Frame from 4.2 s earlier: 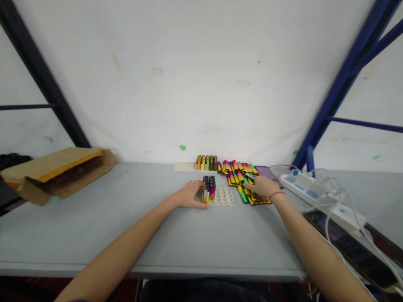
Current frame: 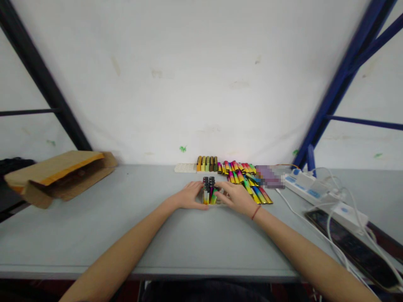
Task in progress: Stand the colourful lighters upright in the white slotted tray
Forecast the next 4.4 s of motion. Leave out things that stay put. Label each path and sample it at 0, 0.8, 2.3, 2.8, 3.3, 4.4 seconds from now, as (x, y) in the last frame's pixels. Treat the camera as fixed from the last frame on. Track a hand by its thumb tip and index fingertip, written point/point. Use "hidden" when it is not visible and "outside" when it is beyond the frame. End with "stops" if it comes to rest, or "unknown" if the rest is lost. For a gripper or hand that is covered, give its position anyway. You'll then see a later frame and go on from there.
green and gold lighter: hidden (245, 181) (237, 180) hidden hidden (218, 186)
right hand: (216, 193)/(214, 188) (246, 183)/(250, 183) (240, 170)/(232, 183) unknown

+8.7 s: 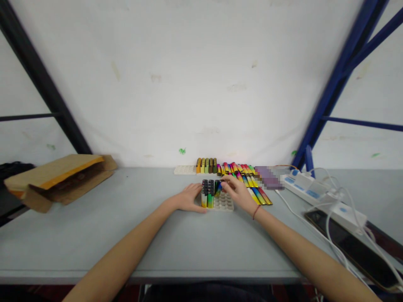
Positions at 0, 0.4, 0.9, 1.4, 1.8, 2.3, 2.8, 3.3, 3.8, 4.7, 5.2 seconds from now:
green and gold lighter: hidden hidden (239, 193) (237, 182) (240, 174) (242, 176) (241, 178) (241, 178) (237, 179) (223, 192) (218, 193)
right hand: (222, 184)/(220, 182) (228, 180)/(227, 182) (237, 196)/(243, 197) (232, 180)/(240, 183) (236, 170)/(238, 175) (235, 172)/(239, 179) (235, 175)/(237, 183) (235, 175)/(237, 182) (230, 176)/(236, 177) (222, 186)/(219, 181) (218, 193)/(215, 190)

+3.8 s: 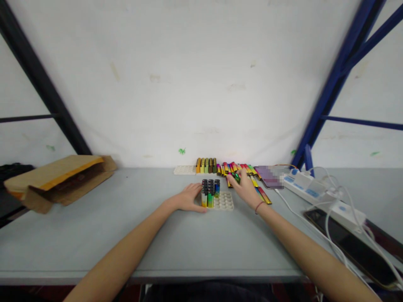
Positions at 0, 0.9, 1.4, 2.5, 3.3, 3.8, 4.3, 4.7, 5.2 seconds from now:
green and gold lighter: (237, 179) (223, 192) (217, 193) stops
green and gold lighter: hidden hidden hidden (238, 178) (241, 178) (244, 177) (243, 177) (243, 178) (233, 187)
right hand: (230, 176)/(235, 176) (222, 186)/(219, 181) (218, 193)/(215, 189) (236, 181)/(235, 185) (231, 174)/(241, 185) (238, 173)/(242, 180) (238, 175)/(242, 182) (237, 176)/(241, 184) (230, 174)/(231, 182)

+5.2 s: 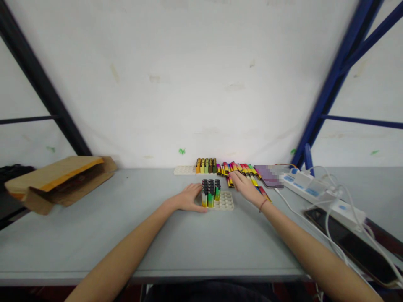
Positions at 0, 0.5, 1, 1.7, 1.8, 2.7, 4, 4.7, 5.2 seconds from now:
green and gold lighter: (233, 186) (222, 196) (218, 196) stops
silver and gold lighter: hidden hidden hidden hidden (254, 195) (240, 186) (236, 183) (236, 184) (234, 187)
right hand: (231, 174)/(231, 182) (217, 195)/(224, 194) (212, 199)/(217, 194) (233, 181)/(230, 183) (245, 181)/(245, 184) (235, 179)/(237, 184) (235, 176)/(236, 184) (237, 176)/(237, 185) (231, 173)/(233, 182)

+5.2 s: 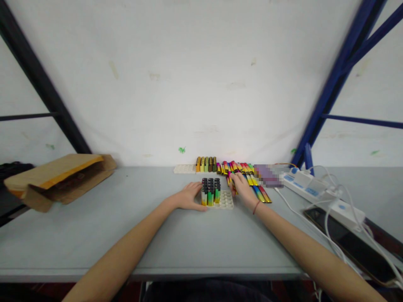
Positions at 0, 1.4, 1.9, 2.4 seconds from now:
silver and gold lighter: (234, 186) (217, 198) stops
blue and gold lighter: (259, 195) (259, 195) (259, 195) (247, 192)
right hand: (231, 172)/(233, 181) (217, 195)/(216, 193) (242, 179)/(242, 181) (244, 193)/(247, 192)

